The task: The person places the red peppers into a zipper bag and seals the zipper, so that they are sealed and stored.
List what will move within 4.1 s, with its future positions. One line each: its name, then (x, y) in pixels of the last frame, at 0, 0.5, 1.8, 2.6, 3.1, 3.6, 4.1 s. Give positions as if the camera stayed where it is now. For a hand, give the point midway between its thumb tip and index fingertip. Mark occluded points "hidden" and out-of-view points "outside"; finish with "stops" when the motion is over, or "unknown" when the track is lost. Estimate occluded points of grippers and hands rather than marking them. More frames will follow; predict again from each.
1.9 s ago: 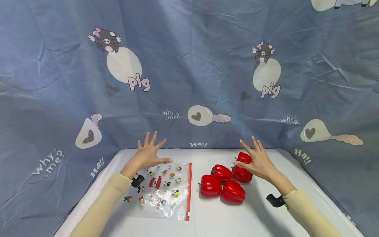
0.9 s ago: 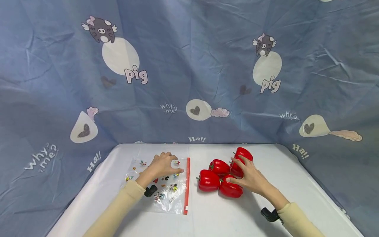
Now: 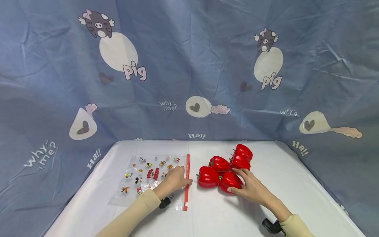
clear cartoon-printed zipper bag: (153, 180) (153, 179) (158, 165) (157, 163) stops
left hand: (182, 179) (180, 182) (175, 174) (174, 165) stops

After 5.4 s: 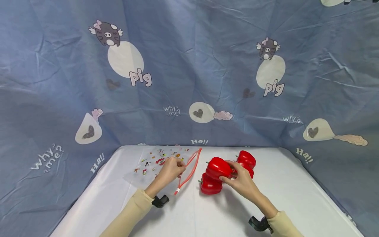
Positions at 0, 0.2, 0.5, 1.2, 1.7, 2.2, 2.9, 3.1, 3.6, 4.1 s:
red bell pepper: (219, 169) (215, 169) (210, 169) (204, 173) (199, 173) (192, 174) (186, 177) (184, 178) (182, 179) (179, 180)
left hand: (180, 169) (181, 169) (182, 169) (183, 168) (181, 167) (177, 167) (174, 170) stops
right hand: (216, 170) (212, 170) (207, 170) (201, 173) (196, 173) (190, 172) (181, 176) (181, 177) (178, 180) (175, 182)

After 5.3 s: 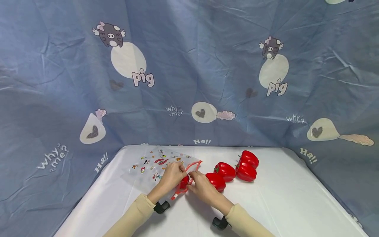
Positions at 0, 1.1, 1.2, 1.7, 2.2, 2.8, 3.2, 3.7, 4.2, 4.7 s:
right hand: (182, 180) (198, 177) (200, 177) (209, 176) (215, 176) (213, 180) (213, 181) (212, 182) stops

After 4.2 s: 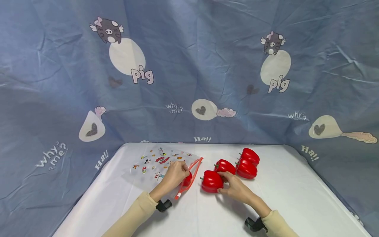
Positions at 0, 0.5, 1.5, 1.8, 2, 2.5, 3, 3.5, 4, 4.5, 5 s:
red bell pepper: (212, 181) (211, 181) (209, 176) (207, 176) (205, 176) (203, 177) (202, 177) (201, 177) (197, 178) (194, 176) (192, 175)
right hand: (211, 182) (210, 181) (208, 175) (206, 175) (203, 175) (201, 176) (201, 176) (199, 175) (197, 176) (192, 176) (190, 176)

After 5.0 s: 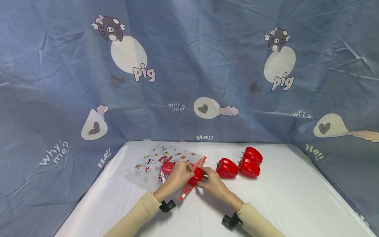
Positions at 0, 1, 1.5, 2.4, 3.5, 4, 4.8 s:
red bell pepper: (194, 174) (191, 171) (190, 170) (188, 168) stops
right hand: (192, 175) (192, 173) (192, 172) (191, 171) (200, 182) (207, 179) (219, 167)

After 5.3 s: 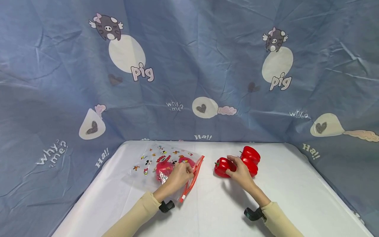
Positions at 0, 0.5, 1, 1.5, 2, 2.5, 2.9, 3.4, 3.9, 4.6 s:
red bell pepper: (225, 168) (225, 167) (224, 167) (223, 167) (222, 167) (222, 167) (221, 168) (220, 168) (216, 169) (210, 174)
right hand: (221, 164) (223, 164) (222, 165) (221, 166) (221, 167) (221, 169) (221, 168) (219, 168) (216, 169) (210, 174)

